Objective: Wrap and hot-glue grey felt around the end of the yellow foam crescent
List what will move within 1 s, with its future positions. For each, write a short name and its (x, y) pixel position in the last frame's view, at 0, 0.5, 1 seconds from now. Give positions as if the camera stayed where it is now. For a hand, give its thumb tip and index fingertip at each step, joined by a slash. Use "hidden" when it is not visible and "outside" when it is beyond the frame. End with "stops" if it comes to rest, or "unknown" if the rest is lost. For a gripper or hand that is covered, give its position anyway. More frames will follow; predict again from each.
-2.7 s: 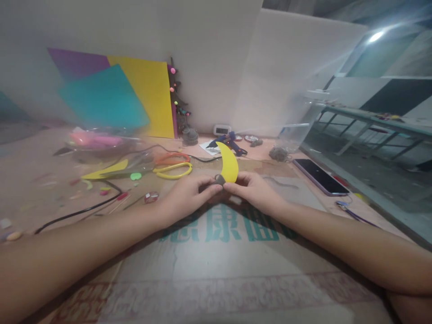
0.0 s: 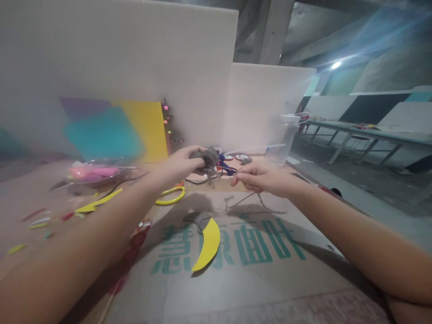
bundle of grey-brown twine: (207, 159) (152, 152) (154, 154)
left hand: (210, 164)/(212, 159) (158, 152)/(161, 152) (164, 150)/(167, 147)
right hand: (236, 175)/(233, 184) (290, 142)/(288, 154) (291, 178)/(282, 169)

